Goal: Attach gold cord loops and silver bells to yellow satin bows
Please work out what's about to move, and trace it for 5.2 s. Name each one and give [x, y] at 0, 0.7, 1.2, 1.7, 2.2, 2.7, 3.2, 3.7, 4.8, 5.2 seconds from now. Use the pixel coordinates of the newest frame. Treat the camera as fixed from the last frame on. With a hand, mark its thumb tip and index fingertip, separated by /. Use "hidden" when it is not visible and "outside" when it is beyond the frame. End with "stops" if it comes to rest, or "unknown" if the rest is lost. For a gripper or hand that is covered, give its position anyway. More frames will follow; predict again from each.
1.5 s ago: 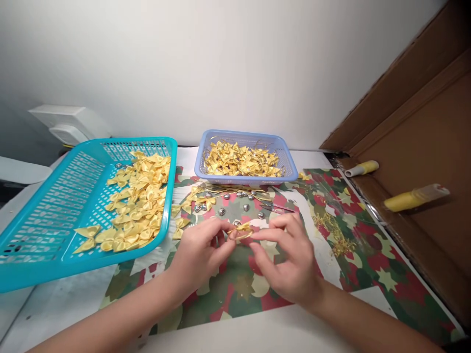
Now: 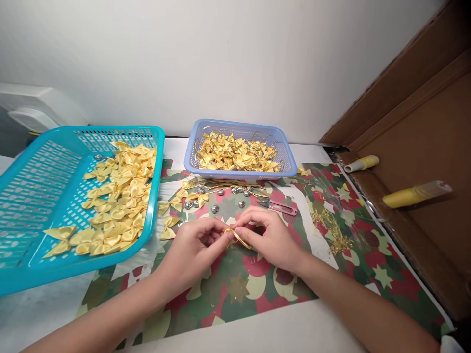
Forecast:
yellow satin bow with gold cord and bell: [235, 236] [233, 239] [234, 238] [235, 238] [235, 237] [235, 239] [236, 238] [238, 237] [236, 245] [240, 249]
left hand: [233, 234]/[235, 240] [236, 229]/[226, 245] [240, 236]/[235, 242] [233, 240]/[231, 244] [232, 236]/[225, 244] [233, 240]/[224, 247] [235, 239]/[230, 244] [233, 232]/[233, 237] [227, 249]/[232, 250] [235, 238]/[243, 247]
right hand: [235, 229]/[233, 235] [234, 231]/[233, 237] [235, 232]/[230, 237] [236, 228]/[235, 235] [239, 216]/[239, 221] [261, 190]/[262, 196] [259, 191]/[260, 198] [259, 194]/[260, 199] [254, 203]/[256, 207] [250, 212]/[250, 215]

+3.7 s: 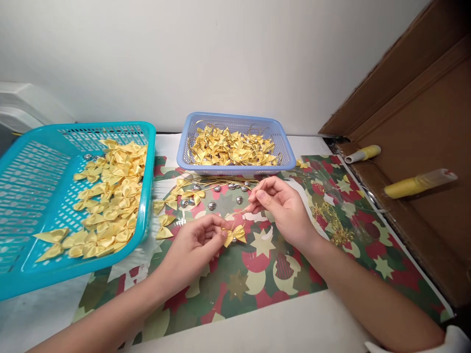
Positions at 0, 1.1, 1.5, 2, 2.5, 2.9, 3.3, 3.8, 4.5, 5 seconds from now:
yellow satin bow with gold cord and bell: [235, 234] [233, 242] [237, 247] [224, 235] [223, 233] [229, 228] [227, 231] [229, 229] [225, 234] [224, 235]
pink-handled thread snips: [278, 202] [278, 202] [278, 202] [278, 202] [278, 202] [278, 202] [278, 202] [278, 202] [276, 200] [266, 197]
left hand: [230, 229]/[231, 234] [225, 246]/[230, 247] [231, 235]/[240, 244] [236, 240]/[231, 237] [226, 222]/[228, 217] [233, 229]/[232, 233] [231, 226]/[230, 233] [230, 226]/[223, 222] [223, 218]/[221, 225] [214, 201]/[210, 208]
right hand: [255, 189]/[257, 195] [249, 199]/[253, 203] [246, 209]/[246, 211] [237, 228]/[237, 235] [234, 232]/[235, 242] [234, 223]/[232, 221] [233, 228]/[236, 231] [235, 222]/[239, 228] [275, 206]/[281, 202] [273, 204]/[280, 209]

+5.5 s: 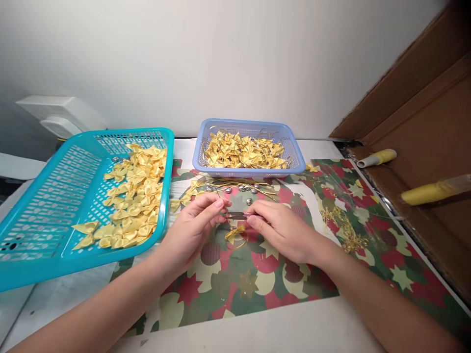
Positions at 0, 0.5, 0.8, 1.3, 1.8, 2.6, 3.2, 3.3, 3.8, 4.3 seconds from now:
pink-handled thread snips: [243, 216] [241, 217] [239, 218] [238, 222] [236, 225] [236, 226] [262, 221] [256, 227] [289, 191] [282, 206]
left hand: [228, 200]/[226, 206] [231, 203]/[229, 211] [228, 202]/[226, 209] [232, 203]/[229, 211] [233, 207]/[227, 216] [232, 209]/[227, 219] [235, 211]/[231, 219] [239, 217]/[234, 223] stops
right hand: [249, 216]/[251, 230] [245, 217]/[252, 231] [244, 217]/[253, 231] [243, 223]/[254, 234] [241, 224]/[251, 237] [239, 227]/[251, 238] [234, 238]/[243, 228] [224, 244]/[228, 238] [259, 203]/[270, 213] [287, 208]/[287, 206]

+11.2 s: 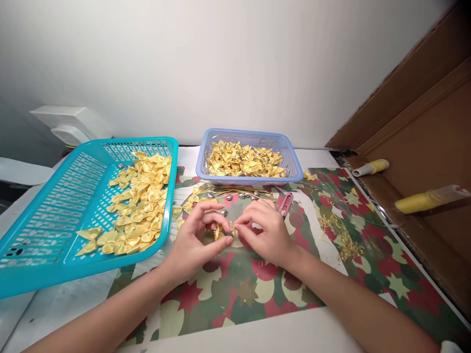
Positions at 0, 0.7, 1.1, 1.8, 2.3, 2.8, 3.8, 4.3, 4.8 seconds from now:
left hand: [232, 235]/[224, 211] [229, 234]/[228, 225] [230, 230]/[218, 217] [227, 229]/[223, 225] [227, 232]/[218, 237] [225, 229]/[226, 231] [230, 224]/[231, 228] stops
right hand: [237, 222]/[238, 231] [231, 226]/[234, 231] [232, 228]/[233, 236] [234, 227]/[234, 226] [233, 231]/[236, 235] [234, 229]/[238, 234] [235, 227]/[236, 232] [234, 224]/[233, 232] [236, 226]/[229, 224]

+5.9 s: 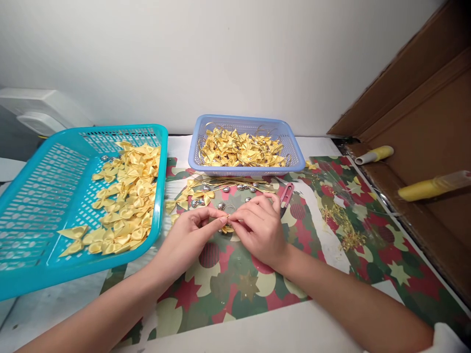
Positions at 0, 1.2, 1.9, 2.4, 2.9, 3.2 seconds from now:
left hand: [231, 217]/[231, 221] [223, 219]/[221, 229] [220, 217]/[226, 219] [228, 219]/[226, 226] [222, 220]/[225, 225] [223, 226]/[223, 229]

